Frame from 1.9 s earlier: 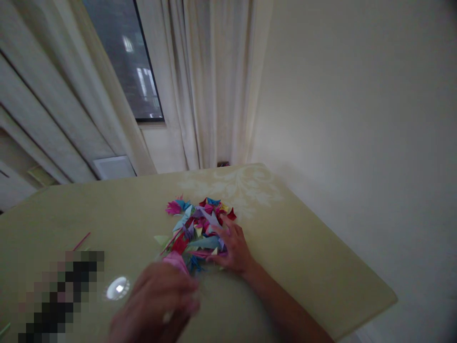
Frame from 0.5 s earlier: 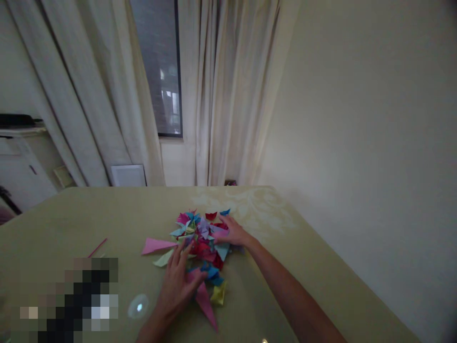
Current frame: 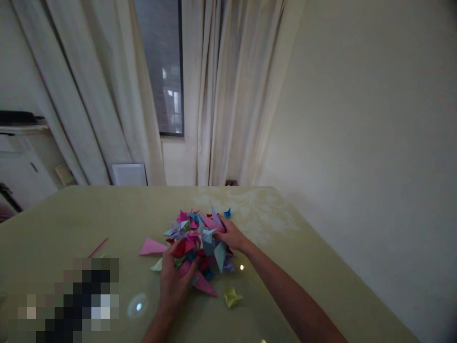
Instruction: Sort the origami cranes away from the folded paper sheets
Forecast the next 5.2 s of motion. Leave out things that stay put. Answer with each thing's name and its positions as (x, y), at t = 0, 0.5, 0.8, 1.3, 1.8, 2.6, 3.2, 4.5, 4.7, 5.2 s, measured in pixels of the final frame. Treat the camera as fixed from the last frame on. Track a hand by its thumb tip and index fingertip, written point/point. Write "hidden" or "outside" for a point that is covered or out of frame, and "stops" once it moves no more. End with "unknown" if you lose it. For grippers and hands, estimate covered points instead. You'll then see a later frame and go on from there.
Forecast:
pile of colorful origami: (197, 244) (190, 250) (186, 252) (212, 279) (203, 272) (210, 273) (202, 296) stops
light blue folded paper sheet: (220, 255) (240, 269) (240, 269) (240, 269) (230, 261) (240, 264) (241, 257) (243, 258) (241, 250) (240, 250)
light blue folded paper sheet: hidden hidden hidden hidden hidden (229, 248) (224, 281) stops
pink folded paper sheet: (214, 224) (221, 268) stops
large pink folded paper sheet: (201, 282) (191, 281) (193, 304) (193, 304) (179, 309) outside stops
yellow origami crane: (232, 297) (232, 297) (232, 297) (232, 297) (231, 282) (231, 334) stops
purple origami crane: (228, 265) (228, 265) (228, 265) (228, 265) (248, 272) (256, 264) (258, 260) (261, 264) (259, 278) (253, 274)
left hand: (194, 256)/(180, 238) (172, 247)/(154, 236) (187, 253)/(170, 235) (184, 259)/(179, 247) (219, 285)/(218, 271) (211, 255)/(204, 249) (178, 244)/(171, 253) (229, 272)/(230, 259) (249, 287)/(252, 273) (241, 279)/(244, 270)
right hand: (209, 235)/(208, 221) (200, 210)/(206, 201) (177, 234)/(180, 231) (245, 261)/(243, 245) (237, 272)/(235, 258) (255, 249)/(253, 242) (255, 247)/(255, 239) (256, 253)/(256, 244) (251, 263)/(249, 251) (257, 262)/(248, 254)

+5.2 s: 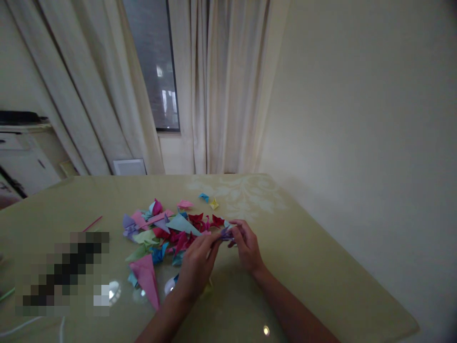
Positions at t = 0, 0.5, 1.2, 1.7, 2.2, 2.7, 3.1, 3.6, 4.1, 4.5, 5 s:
light blue folded paper sheet: (228, 227) (233, 232) (235, 229) (234, 227) (234, 226) (232, 237) (227, 248) (219, 235) (219, 224) (227, 233) (232, 229)
light blue folded paper sheet: (183, 225) (183, 225) (178, 225) (193, 219) (219, 219) (222, 223) (223, 241) (216, 227) (220, 225) (229, 234) (233, 229)
purple origami crane: (226, 233) (179, 212) (168, 210) stops
left hand: (218, 241)/(222, 235) (176, 218)/(172, 213) (176, 237)/(190, 227) (189, 223)/(186, 220) (204, 227)/(205, 222) (218, 240)/(218, 226) (221, 241)/(222, 231) (223, 239)/(225, 235) (214, 232)/(215, 240) (221, 240)/(221, 249) (209, 239)/(213, 241)
right hand: (233, 227)/(229, 223) (231, 238)/(233, 227) (234, 224)/(237, 226) (233, 224)/(233, 224) (231, 227)/(230, 222) (226, 237)/(223, 219) (222, 250)/(217, 222) (214, 269)/(218, 224) (230, 228)/(228, 219) (231, 225)/(233, 235) (234, 222)/(235, 230)

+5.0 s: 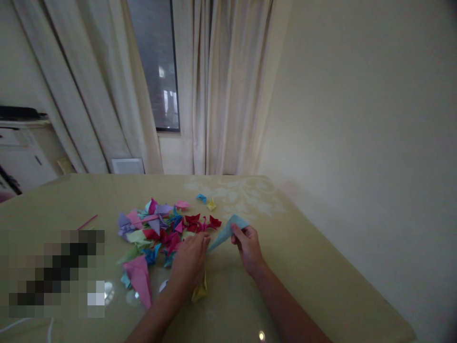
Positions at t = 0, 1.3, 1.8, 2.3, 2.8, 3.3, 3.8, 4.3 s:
light blue folded paper sheet: (228, 231) (221, 232) (214, 242) (218, 236) (247, 214) (231, 228) (214, 243) (221, 232)
light blue folded paper sheet: (228, 231) (221, 232) (214, 242) (218, 236) (247, 214) (231, 228) (214, 243) (221, 232)
pink folded paper sheet: hidden hidden (207, 234) (216, 229) (249, 207) (230, 222) (212, 237) (228, 223)
pink folded paper sheet: hidden hidden (191, 229) (191, 229) (191, 229) (191, 225) (199, 225) (217, 235)
yellow origami crane: (200, 290) (200, 290) (200, 290) (195, 303) (194, 305) (195, 274) stops
right hand: (231, 224)/(231, 232) (224, 230)/(224, 227) (216, 241)/(214, 233) (214, 242)/(213, 235) (254, 214)/(257, 217) (238, 219)/(239, 219) (225, 232)/(225, 233) (228, 228)/(229, 227)

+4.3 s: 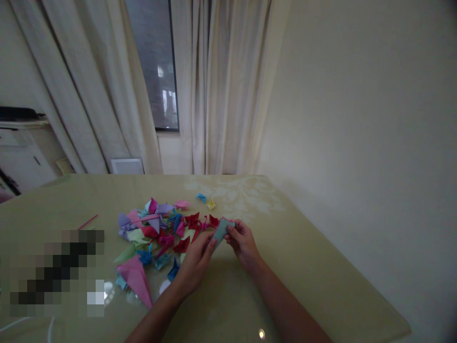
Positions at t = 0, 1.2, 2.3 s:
light blue folded paper sheet: (221, 231) (238, 220) (220, 236)
light blue folded paper sheet: (221, 231) (238, 220) (220, 236)
pink folded paper sheet: (227, 221) (235, 215) (215, 240)
pink folded paper sheet: (216, 233) (238, 214) (214, 243)
light green folded paper sheet: (189, 235) (189, 234) (204, 223)
left hand: (217, 238)/(222, 236) (192, 243)/(188, 241) (203, 229)/(206, 243)
right hand: (227, 226)/(228, 225) (241, 217)/(243, 217) (223, 231)/(222, 227)

